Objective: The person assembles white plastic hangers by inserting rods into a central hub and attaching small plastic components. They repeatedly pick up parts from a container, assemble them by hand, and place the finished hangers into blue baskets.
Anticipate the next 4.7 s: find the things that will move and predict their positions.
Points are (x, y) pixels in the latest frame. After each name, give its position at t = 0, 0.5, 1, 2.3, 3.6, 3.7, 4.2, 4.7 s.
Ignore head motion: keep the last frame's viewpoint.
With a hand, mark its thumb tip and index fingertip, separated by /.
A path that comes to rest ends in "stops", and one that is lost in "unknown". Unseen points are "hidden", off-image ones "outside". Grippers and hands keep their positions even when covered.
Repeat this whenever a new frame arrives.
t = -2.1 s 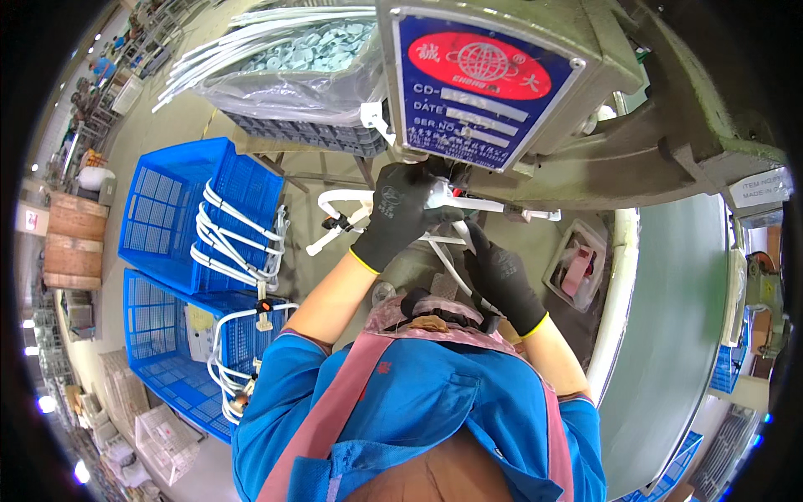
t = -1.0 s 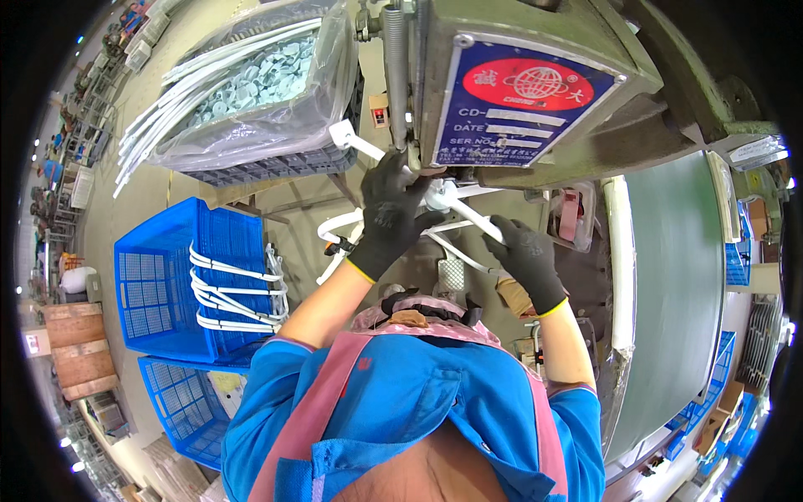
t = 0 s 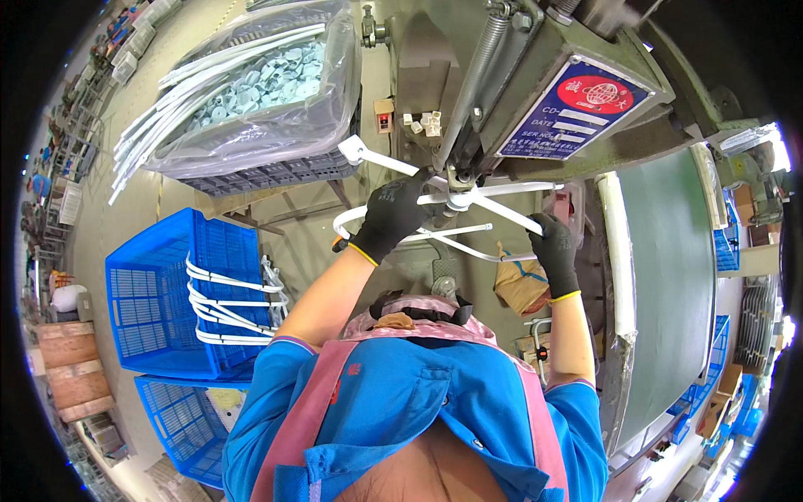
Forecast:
white folding tube frame: (454, 207) (415, 233) (363, 279) (380, 259) (362, 255) (362, 255) (362, 255) (356, 251)
curved white rod: hidden hidden hidden hidden (133, 309) (176, 265) (303, 190) (379, 206)
left hand: (439, 212)/(426, 169) (396, 253)/(381, 224) (359, 302)/(335, 284) (315, 264)/(316, 229) (198, 291)/(189, 271) (258, 254)/(251, 239) (339, 200)/(331, 181) (236, 239)/(247, 233)
right hand: (531, 232)/(530, 219) (542, 191)/(536, 183) (462, 190)/(459, 183) (486, 196)/(473, 196) (479, 220)/(478, 214) (404, 265)/(400, 218) (436, 246)/(429, 227) (514, 249)/(513, 239)

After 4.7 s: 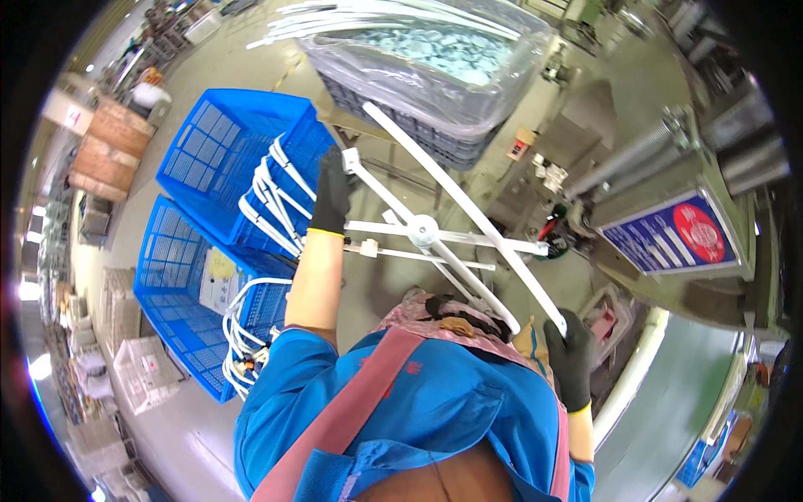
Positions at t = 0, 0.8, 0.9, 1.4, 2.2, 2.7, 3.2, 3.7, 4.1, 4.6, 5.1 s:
white folding tube frame: (423, 233) (428, 239) (428, 240) (425, 242) (426, 236) (432, 238) (431, 238) (438, 224) (440, 221) (442, 217) (438, 234)
curved white rod: (470, 210) (466, 232) (465, 233) (458, 221) (438, 205) (444, 208) (451, 206) (454, 210) (451, 210) (449, 204) hidden
left hand: (336, 151)/(347, 153) (339, 150)/(358, 150) (339, 152)/(358, 151) (343, 151)/(359, 152) (425, 211)/(428, 183) (443, 215)/(444, 202) (442, 214)/(444, 193) (395, 217)/(423, 184) (395, 212)/(428, 186) (396, 210)/(426, 182) (434, 227)/(440, 210)
right hand: (549, 324)/(555, 315) (559, 328)/(565, 314) (560, 330)/(567, 317) (552, 298)/(555, 284) (541, 267)/(550, 248) (544, 263)/(551, 243) (554, 267)/(550, 245) (533, 273)/(542, 265) (538, 265)/(542, 264) (542, 261)/(543, 256) (535, 304)/(543, 289)

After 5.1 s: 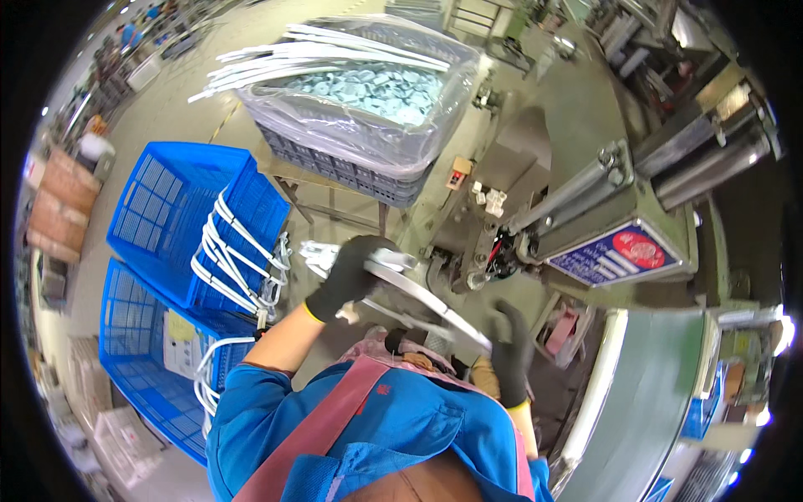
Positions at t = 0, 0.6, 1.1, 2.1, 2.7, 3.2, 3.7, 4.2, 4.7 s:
white folding tube frame: (391, 276) (432, 299) (433, 314) (465, 334) (469, 353) (477, 331) (452, 273) (451, 265) (463, 274)
left hand: (388, 271)/(392, 254) (340, 205)/(336, 196) (388, 117)/(402, 117) (495, 285)/(501, 250) (487, 272)/(485, 255) (484, 282)/(498, 250) (379, 230)/(382, 224) (384, 216)/(385, 211) (387, 215)/(389, 204)
right hand: (496, 326)/(501, 310) (513, 374)/(517, 368) (472, 385)/(485, 367) (504, 364)/(512, 355) (517, 374)/(522, 364) (510, 358)/(521, 341) (516, 314)/(521, 292) (513, 304)/(523, 280) (526, 297)/(526, 276)

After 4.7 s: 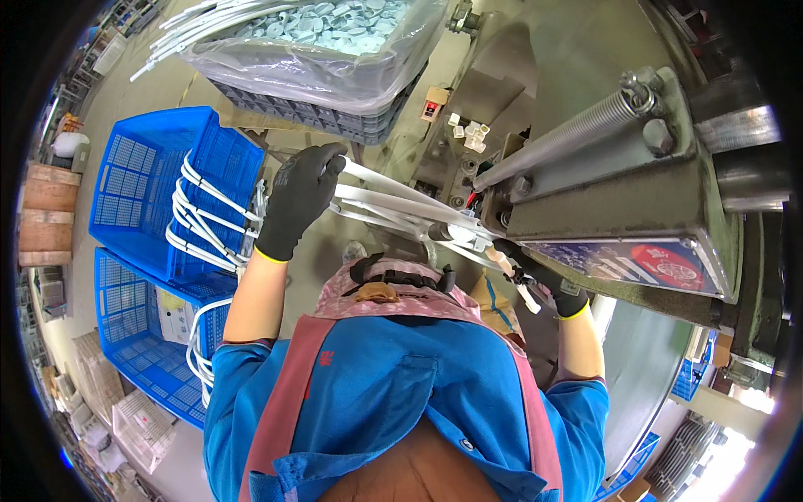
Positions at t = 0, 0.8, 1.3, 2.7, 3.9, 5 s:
white folding tube frame: (433, 223) (440, 228) (459, 231) (434, 217) (484, 297) (467, 299)
round plastic cap: hidden (419, 222) (467, 220) (467, 228) (506, 345) (491, 346)
left hand: (339, 162)/(341, 149) (428, 234)/(430, 201) (481, 231)/(477, 192) (362, 139)/(364, 139) (474, 209)/(471, 213) (479, 213)/(475, 208)
right hand: (509, 247)/(510, 222) (471, 246)/(488, 222) (467, 249)/(486, 216) (480, 247)/(502, 225) (491, 358)/(509, 344) (475, 355)/(491, 343)

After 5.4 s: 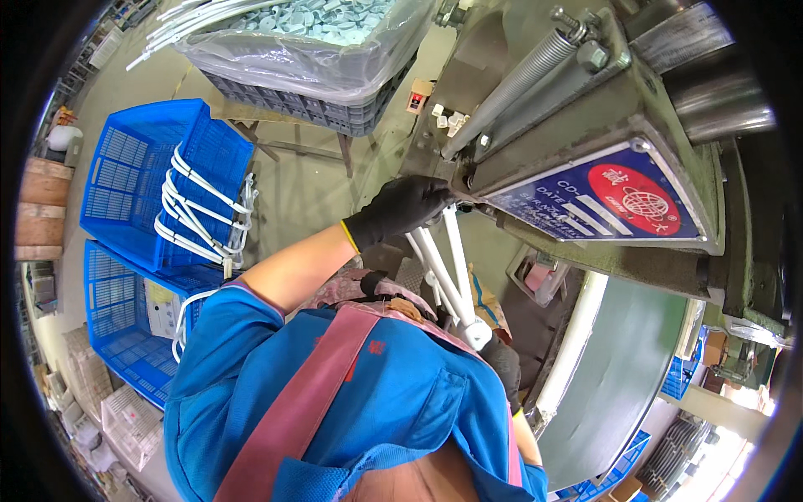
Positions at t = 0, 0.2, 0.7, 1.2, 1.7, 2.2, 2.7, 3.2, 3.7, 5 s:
white folding tube frame: (449, 282) (451, 283) (449, 268) (447, 279) (451, 277) (463, 272) (478, 272) (497, 289) (496, 278) (495, 276)
curved white rod: hidden hidden hidden (211, 28) (215, 39) (241, 48) (253, 137) (434, 284) (514, 261) (488, 252)
round plastic cap: (476, 334) (481, 334) (489, 340) (495, 344) (496, 327) (509, 306) (515, 293) (509, 285) stops
left hand: (452, 196)/(449, 197) (451, 199)/(445, 205) (340, 95)/(346, 86) (204, 39)/(201, 34) (159, 96)/(160, 89) (175, 136)/(177, 116) (216, 271)/(213, 259) (272, 297)/(281, 279) (371, 239)/(376, 216) (360, 211)/(371, 191)
right hand: (464, 348)/(480, 338) (475, 346)/(488, 332) (492, 340)/(495, 338) (483, 343)/(493, 338) (484, 329)/(501, 324) (501, 311)/(512, 299) (503, 309)/(532, 281) (532, 288)/(518, 284) (582, 333)/(587, 330) (590, 301)/(589, 295)

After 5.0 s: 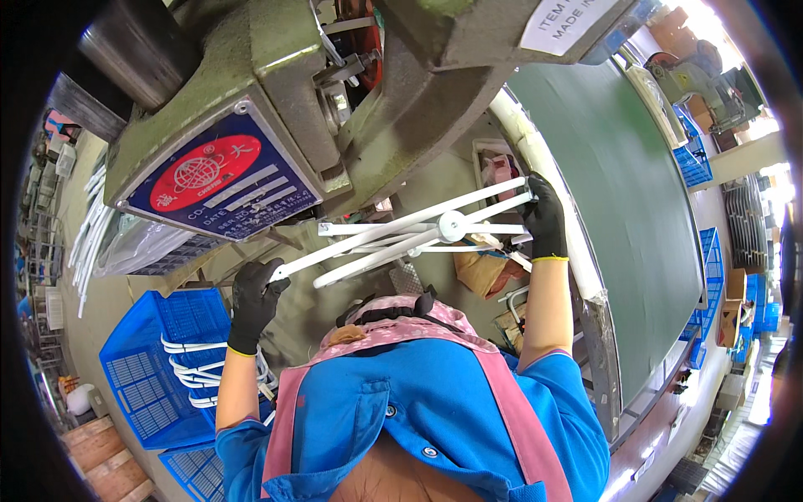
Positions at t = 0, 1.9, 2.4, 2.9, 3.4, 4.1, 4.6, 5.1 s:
white folding tube frame: (439, 231) (404, 251) (408, 247) (407, 245) (387, 265) (618, 133) hidden hidden
round plastic cap: (452, 226) hidden (463, 255) (464, 254) (449, 269) (655, 155) hidden hidden
left hand: (286, 282)/(280, 263) (335, 235)/(331, 199) (313, 232)/(316, 205) (313, 231)/(314, 206) (292, 293)/(296, 260) (488, 214)/(471, 168) (365, 398)/(359, 400) (290, 435)/(296, 429)
right hand: (534, 177)/(529, 172) (395, 240)/(394, 214) (488, 258)/(479, 226) (489, 261)/(481, 227) (470, 268)/(459, 240) (675, 138)/(681, 117) (457, 221)/(443, 210) (344, 360)/(334, 351)

